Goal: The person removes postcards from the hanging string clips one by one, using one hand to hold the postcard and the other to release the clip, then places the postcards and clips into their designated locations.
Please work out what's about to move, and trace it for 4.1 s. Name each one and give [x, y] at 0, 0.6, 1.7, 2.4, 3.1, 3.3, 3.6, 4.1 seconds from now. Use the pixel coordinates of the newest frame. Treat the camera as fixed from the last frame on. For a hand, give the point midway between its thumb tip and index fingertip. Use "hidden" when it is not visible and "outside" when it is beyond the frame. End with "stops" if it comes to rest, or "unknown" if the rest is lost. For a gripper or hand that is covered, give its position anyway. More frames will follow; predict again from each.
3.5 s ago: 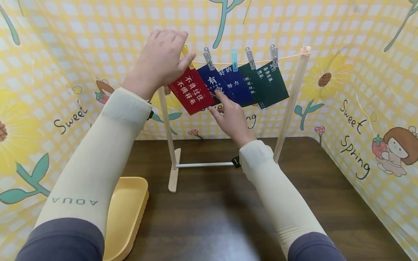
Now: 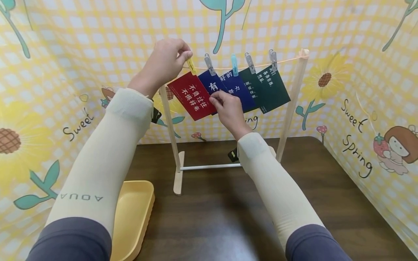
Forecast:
red postcard: [193, 96] [195, 97] [198, 100] [204, 103] [207, 110] [208, 111] [211, 112] [215, 117]
yellow clothespin: [191, 65] [188, 61] [184, 60] [182, 58] [175, 71] [173, 76] [170, 82] [166, 98]
left hand: [185, 56] [183, 50] [174, 51] [172, 51] [165, 66] [165, 72] [163, 80] [159, 97]
right hand: [203, 99] [204, 99] [207, 104] [212, 107] [216, 113] [218, 115] [221, 116] [224, 121]

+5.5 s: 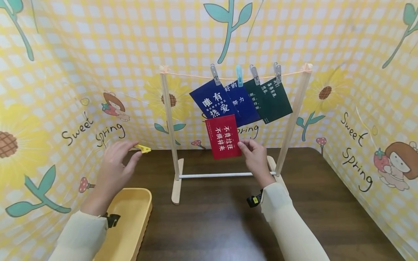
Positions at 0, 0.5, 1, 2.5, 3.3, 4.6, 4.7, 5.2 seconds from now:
red postcard: [223, 137] [226, 142] [229, 150] [244, 168] [253, 176] [264, 189] [265, 190] [266, 193]
yellow clothespin: [143, 149] [136, 158] [125, 169] [111, 190] hidden hidden hidden [118, 197]
left hand: [136, 148] [130, 159] [120, 170] [106, 189] [111, 194] [115, 195] stops
right hand: [231, 142] [233, 146] [236, 154] [249, 173] [257, 180] [268, 190] [269, 191] [270, 196]

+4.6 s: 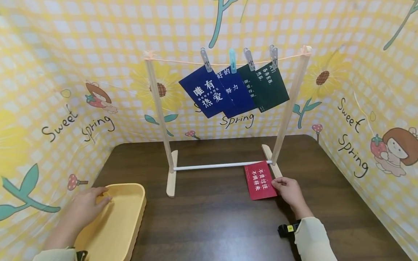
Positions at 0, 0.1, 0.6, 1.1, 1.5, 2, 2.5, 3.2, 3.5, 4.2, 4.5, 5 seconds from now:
yellow clothespin: hidden hidden [108, 195] [111, 206] [114, 215] stops
left hand: [105, 193] [106, 193] [107, 193] [107, 194] [108, 193] [105, 189] [93, 169] [68, 137] [69, 128] [84, 100] [97, 86] [111, 73]
right hand: [264, 181] [265, 182] [266, 187] [265, 187] [267, 186] [269, 185] [271, 174] [273, 157] [270, 149] [267, 131] [264, 126] [252, 123]

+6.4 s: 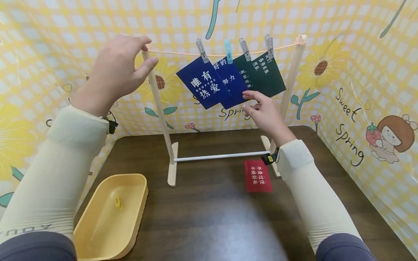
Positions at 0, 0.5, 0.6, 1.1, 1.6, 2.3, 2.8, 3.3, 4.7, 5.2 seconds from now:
left hand: [149, 53] [165, 55] [167, 54] [177, 54] [187, 51] [194, 48] [195, 43] [196, 41] [196, 45] [196, 45]
right hand: [234, 100] [227, 96] [226, 95] [221, 93] [218, 91] [218, 87] stops

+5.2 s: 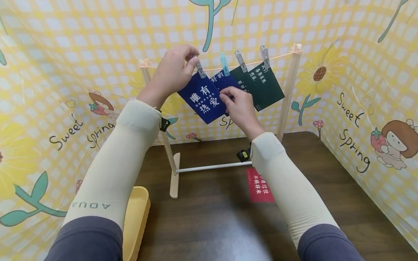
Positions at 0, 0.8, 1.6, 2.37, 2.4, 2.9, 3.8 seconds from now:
gray clothespin: [199, 67] [200, 66] [200, 64] [200, 62] [200, 62] [198, 63] [188, 64]
left hand: [192, 57] [191, 55] [188, 53] [189, 53] [189, 53] [186, 54] [177, 55]

